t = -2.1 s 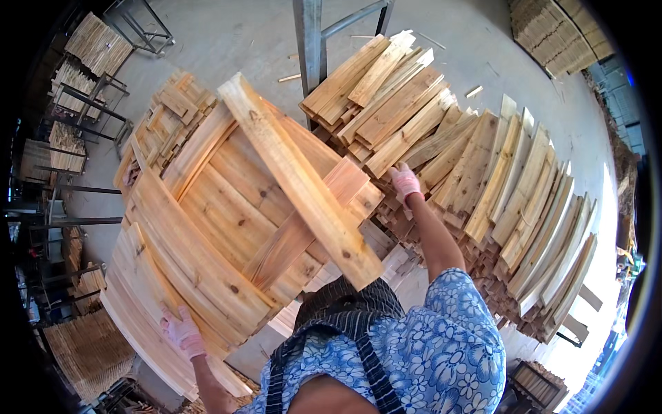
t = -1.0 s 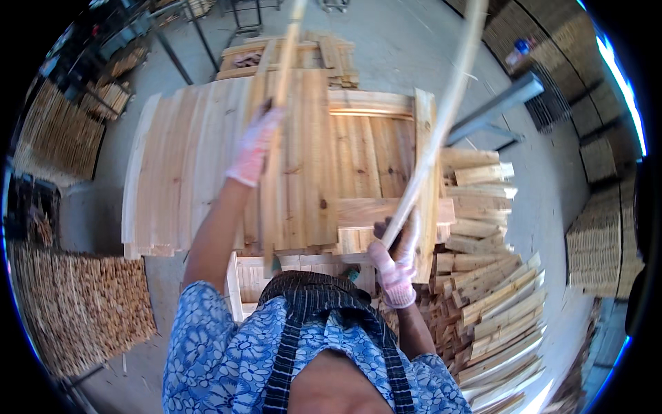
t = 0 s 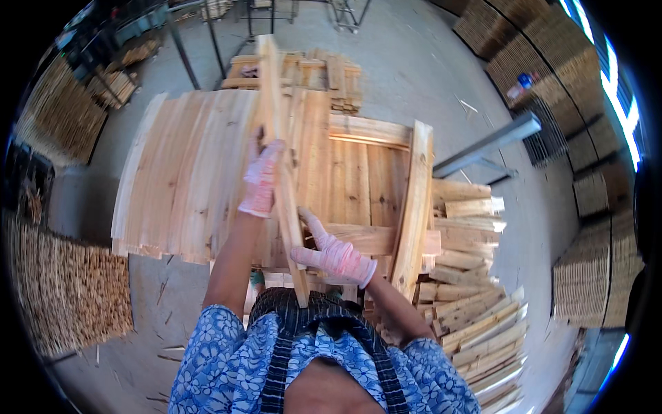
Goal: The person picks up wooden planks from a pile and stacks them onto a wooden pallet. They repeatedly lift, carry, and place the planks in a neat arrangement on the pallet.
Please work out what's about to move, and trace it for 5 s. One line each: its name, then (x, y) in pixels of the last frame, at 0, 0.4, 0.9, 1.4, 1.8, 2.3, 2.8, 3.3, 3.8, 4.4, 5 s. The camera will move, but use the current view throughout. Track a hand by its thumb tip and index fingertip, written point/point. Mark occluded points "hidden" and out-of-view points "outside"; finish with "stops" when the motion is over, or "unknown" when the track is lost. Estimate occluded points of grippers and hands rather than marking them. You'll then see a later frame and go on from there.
pale wooden plank bunch: (278, 171) (207, 197) (166, 286) (204, 276) (230, 277) (225, 291) (222, 280) (220, 276) (220, 271) (214, 283) (200, 282)
knotty wooden plank bunch: (416, 209) (411, 214) (263, 158) (246, 159) (266, 142) (254, 69) (253, 69) (234, 97) stops
left hand: (277, 143)/(263, 127) (189, 174)/(196, 159) (148, 276)/(159, 264) (194, 267)/(200, 265) (225, 273)/(229, 265) (242, 281)/(251, 280) (238, 270)/(245, 266) (240, 268)/(234, 264) (245, 261)/(241, 259) (230, 264)/(227, 270) (220, 266)/(215, 266)
right hand: (295, 252)/(306, 205) (399, 199)/(426, 180) (290, 178)/(269, 141) (272, 174)/(254, 139) (265, 156)/(252, 117) (247, 76)/(245, 59) (243, 80)/(239, 58) (239, 110)/(228, 84) (218, 110)/(208, 87) (141, 206)/(153, 189) (147, 191)/(146, 191)

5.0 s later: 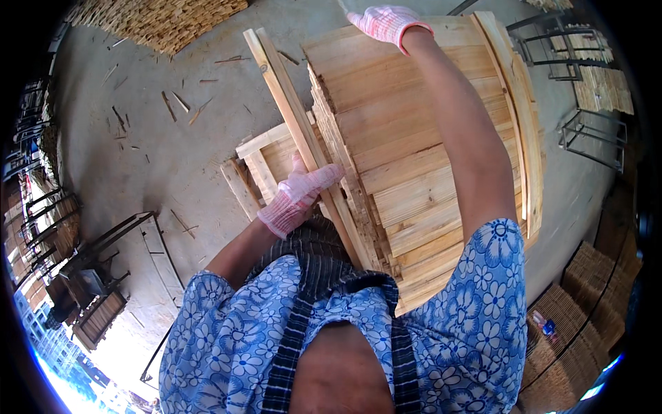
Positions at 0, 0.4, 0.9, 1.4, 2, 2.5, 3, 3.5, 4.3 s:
pale wooden plank bunch: (308, 150) (327, 159) (303, 165) (298, 148) (320, 146) (375, 90) (371, 109) (419, 260) (419, 260)
bundle of mixed wooden planks: hidden hidden hidden hidden hidden hidden hidden (447, 376) (437, 335)
left hand: (342, 167)/(327, 146) (339, 153)/(339, 149) (306, 137)/(301, 138) (297, 123)/(293, 117) (324, 85)/(323, 79) (393, 146)/(383, 123) (344, 122)/(394, 101) (428, 286)/(454, 277) (444, 310)/(461, 299)
right hand: (361, 20)/(356, 16) (342, 13)/(354, 14) (470, 209)/(490, 210) (481, 211)/(487, 224) (361, 239)/(397, 170) (402, 192)/(426, 150) (383, 214)/(405, 169) (437, 332)/(457, 337) (427, 320)/(416, 326)

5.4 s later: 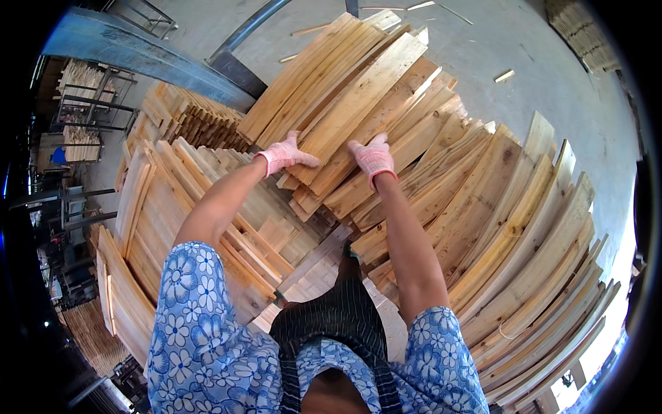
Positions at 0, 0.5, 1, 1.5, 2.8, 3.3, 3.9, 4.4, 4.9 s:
bundle of mixed wooden planks: (357, 119) (369, 121) (396, 150) (374, 232) (147, 246) (168, 239) (183, 213) (178, 218) (181, 206)
left hand: (321, 165)/(297, 134) (328, 156)/(311, 137) (387, 152)/(378, 150) (374, 198)/(356, 179) (145, 237)/(146, 222) (157, 242)/(153, 230) (162, 234)/(157, 228) (167, 257)/(148, 256) (100, 264)/(104, 273)
right hand: (351, 141)/(382, 136) (386, 121)/(394, 128) (418, 144)/(414, 142) (428, 194)/(395, 183) (149, 202)/(158, 196) (190, 171)/(200, 143) (243, 136)/(243, 100) (269, 133)/(275, 106) (185, 197)/(190, 167)

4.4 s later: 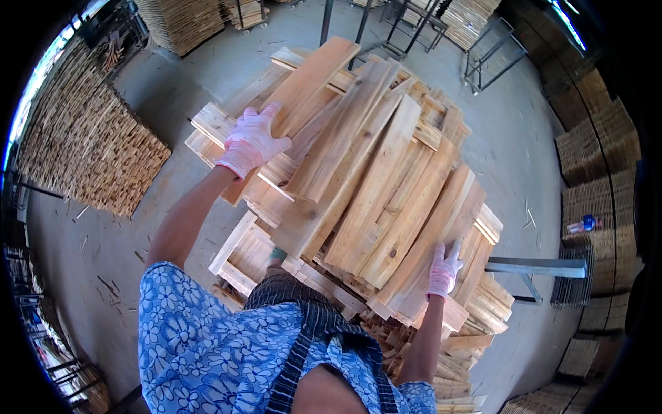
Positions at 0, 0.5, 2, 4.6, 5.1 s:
left hand: (285, 143)/(273, 104) (248, 14)/(224, 18) (328, 127)/(328, 98) (465, 259)/(461, 236) (467, 265)/(458, 242)
right hand: (440, 246)/(460, 242) (371, 165)/(401, 163) (354, 135)/(389, 128) (453, 323)/(458, 335) (474, 288)/(471, 307)

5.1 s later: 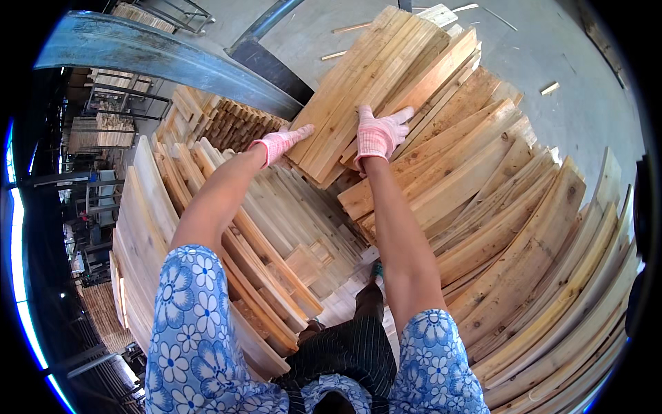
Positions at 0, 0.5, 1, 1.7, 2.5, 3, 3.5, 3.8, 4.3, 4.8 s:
bundle of tan wooden planks: (367, 93) (390, 111) (403, 121) (412, 258) (191, 376) (162, 278) (171, 273) (174, 266) (187, 256) (183, 258)
orange-brown wooden plank: hidden hidden hidden hidden hidden hidden (189, 244) (200, 226) (382, 86) (394, 81)
left hand: (311, 127)/(289, 128) (334, 157)/(335, 155) (363, 171)/(363, 167) (400, 323)/(388, 298) (221, 413)/(211, 370) (188, 306)/(189, 297) (178, 288)/(165, 279) (190, 280)/(170, 268) (188, 282)/(165, 271) (184, 280)/(161, 270)
right hand: (362, 109)/(411, 110) (403, 143)/(432, 130) (419, 155)/(432, 160) (461, 274)/(423, 249) (291, 396)/(304, 399) (172, 244)/(188, 227) (180, 241)/(172, 202) (183, 228)/(194, 192) (355, 107)/(352, 57) (360, 90)/(358, 57)

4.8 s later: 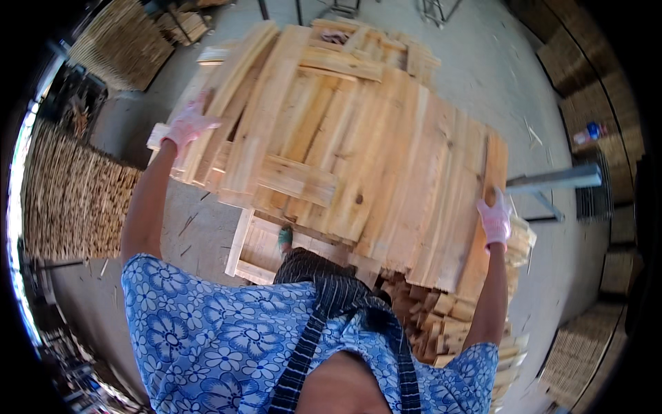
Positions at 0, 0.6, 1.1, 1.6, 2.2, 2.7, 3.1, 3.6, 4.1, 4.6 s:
bundle of tan wooden planks: (243, 109) (259, 114) (301, 124) stops
orange-brown wooden plank: (488, 212) (517, 230) stops
reddish wooden planks: hidden (315, 93) (424, 139) (491, 145) (509, 152) (502, 156) (510, 170) stops
small bunch of tan planks: hidden (239, 79) (243, 89) (197, 162) (314, 290) (405, 285) (416, 298) (428, 300) (446, 255) (452, 259)
left hand: (214, 122)/(203, 89) (246, 105)/(237, 78) (248, 103)/(234, 72) (211, 176)/(172, 136) (308, 295)/(296, 272) (392, 282)/(388, 270) (408, 289)/(405, 279) (428, 283)/(432, 275) (421, 293)/(417, 280) (327, 202)/(353, 163)
right hand: (478, 198)/(494, 184) (308, 85)/(335, 62) (400, 143)/(415, 100) (473, 151)/(457, 116) (472, 142)/(452, 111) (477, 143)/(464, 113) (514, 200)/(520, 190) (506, 212)/(521, 193) (459, 274)/(459, 248) (441, 269)/(443, 241)

